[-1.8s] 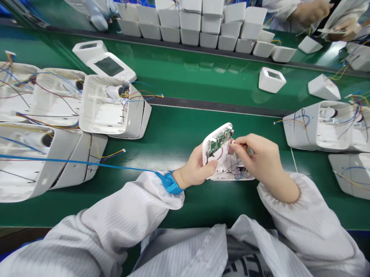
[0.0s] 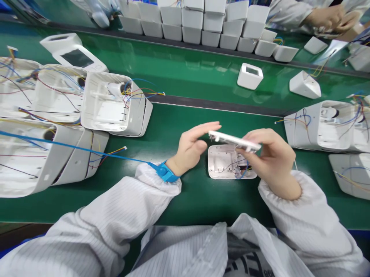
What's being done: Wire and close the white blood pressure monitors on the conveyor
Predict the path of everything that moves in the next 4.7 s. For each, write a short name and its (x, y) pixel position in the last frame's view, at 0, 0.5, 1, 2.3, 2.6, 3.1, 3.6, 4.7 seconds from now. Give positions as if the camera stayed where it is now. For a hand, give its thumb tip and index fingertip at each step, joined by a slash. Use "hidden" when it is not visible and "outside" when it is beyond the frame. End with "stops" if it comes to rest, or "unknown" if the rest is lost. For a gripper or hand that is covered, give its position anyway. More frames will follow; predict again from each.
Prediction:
white display cover with circuit board: (234, 141) (221, 136) (219, 140) (223, 141) (222, 140) (225, 141) (223, 138) (225, 141)
left hand: (209, 149)/(222, 132) (227, 167)/(223, 121) (224, 171)/(225, 126) (225, 170)/(229, 130) (222, 169)/(226, 130) (227, 168)/(232, 130) (224, 165)/(228, 131) (228, 169)/(231, 132)
right hand: (239, 147)/(241, 145) (240, 144)/(241, 137) (227, 147)/(228, 150) (226, 148)/(225, 151) (226, 148)/(226, 152) (227, 147)/(225, 152) (227, 153)/(227, 153) (232, 162)/(232, 166)

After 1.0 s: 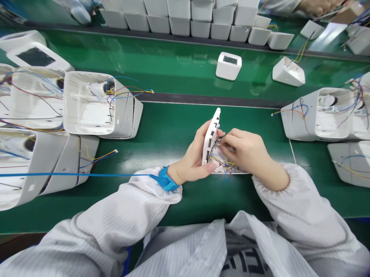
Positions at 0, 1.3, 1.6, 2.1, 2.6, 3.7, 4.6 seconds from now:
white display cover with circuit board: (211, 137) (216, 138) (214, 137) (218, 138) (215, 135) (218, 137) (233, 157)
left hand: (217, 170)/(217, 122) (218, 168)/(221, 126) (215, 167)/(219, 126) (220, 166)/(225, 126) (217, 163)/(221, 127) (221, 167)/(224, 127) (224, 175)/(243, 145)
right hand: (222, 143)/(224, 146) (220, 145)/(220, 148) (220, 144)/(221, 149) (222, 144)/(220, 148) (221, 150)/(222, 150) (226, 159)/(227, 163) (232, 148)/(225, 147)

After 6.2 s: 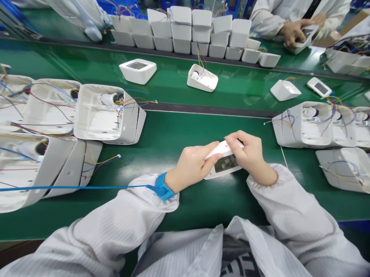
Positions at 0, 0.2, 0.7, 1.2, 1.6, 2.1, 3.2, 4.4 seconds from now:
white display cover with circuit board: (224, 164) (221, 157) (225, 133) hidden (202, 145) hidden (166, 54) (166, 54)
white monitor base with wires: (224, 150) (220, 141) (219, 127) (220, 141) (208, 133) hidden (166, 65) (166, 65)
white monitor base with wires: (202, 78) (202, 78) (202, 78) (202, 78) (202, 78) (202, 78) (250, 124) (362, 166)
left hand: (220, 154)/(221, 144) (213, 145)/(214, 138) (199, 131)/(201, 126) (220, 155)/(207, 131) (216, 145)/(203, 123) (214, 144)/(215, 140) (216, 148)/(213, 152) (215, 147)/(214, 152)
right hand: (227, 138)/(225, 143) (229, 137)/(223, 132) (226, 139)/(219, 129) (219, 153)/(217, 135) (223, 141)/(221, 127) unknown

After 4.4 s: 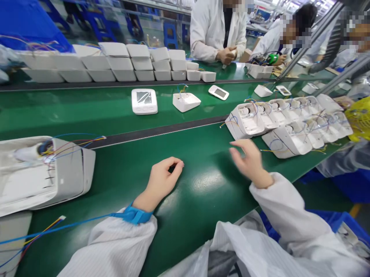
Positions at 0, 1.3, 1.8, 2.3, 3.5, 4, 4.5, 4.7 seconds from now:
white monitor base with wires: (186, 102) (181, 163) (181, 165) (186, 165) stops
white display cover with circuit board: (219, 92) (219, 92) (199, 94) (147, 133) (160, 161) (156, 164) (162, 164) (164, 165)
left hand: (182, 163)/(183, 168) (175, 161)/(180, 152) (177, 162)/(181, 154) (163, 155)/(166, 145) (160, 159)/(183, 161) (172, 172)/(179, 156) (181, 175)/(180, 154) (184, 177)/(181, 158)
right hand: (236, 149)/(234, 144) (190, 113)/(190, 114) (201, 104)/(201, 101) (184, 130)/(182, 123) (182, 164)/(179, 169) (187, 153)/(186, 151) (183, 160)/(186, 164) (180, 163)/(185, 168)

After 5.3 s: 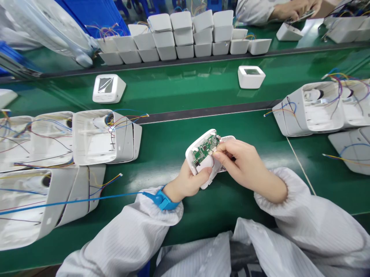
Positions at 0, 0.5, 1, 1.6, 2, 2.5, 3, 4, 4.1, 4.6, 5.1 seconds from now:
white display cover with circuit board: (204, 157) (205, 157) (206, 156) (208, 160) (207, 160) (217, 147) (216, 149) (196, 144) (198, 144) (200, 142) (207, 142)
left hand: (215, 168)/(215, 155) (214, 168)/(214, 158) (214, 168)/(216, 151) (215, 172)/(220, 154) (214, 172)/(220, 155) (219, 172)/(208, 130) (218, 172)/(203, 128) (203, 175)/(208, 141) (203, 176)/(209, 141) (205, 166)/(210, 140) (211, 163)/(217, 141)
right hand: (215, 152)/(220, 160) (216, 152)/(222, 161) (217, 152)/(221, 160) (216, 155)/(214, 135) (214, 154)/(214, 136) (213, 160)/(210, 163) (222, 151)/(225, 155) (212, 147)/(217, 151) (210, 147)/(214, 152) (211, 148)/(212, 152) (212, 145)/(216, 150)

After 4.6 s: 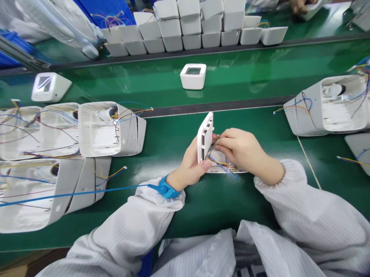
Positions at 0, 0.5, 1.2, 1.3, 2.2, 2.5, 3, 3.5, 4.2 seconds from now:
white monitor base with wires: (225, 158) (225, 158) (225, 158) (225, 158) (225, 158) (225, 158) (225, 158) (229, 160) (234, 163)
white display cover with circuit board: (205, 138) (211, 139) (209, 138) (209, 138) (210, 138) (211, 138) (220, 145) (228, 157) (230, 158)
left hand: (209, 163)/(215, 137) (215, 161)/(222, 138) (211, 161)/(214, 131) (212, 161)/(214, 130) (213, 163)/(215, 130) (217, 165)/(216, 129) (228, 171)/(219, 129) (222, 176)/(234, 143) (228, 175)/(229, 138)
right hand: (216, 145)/(216, 149) (217, 142)/(220, 147) (226, 166)/(225, 170) (227, 165)/(225, 169) (227, 168)/(226, 170) (226, 153)/(222, 157) (228, 145)/(225, 152) unknown

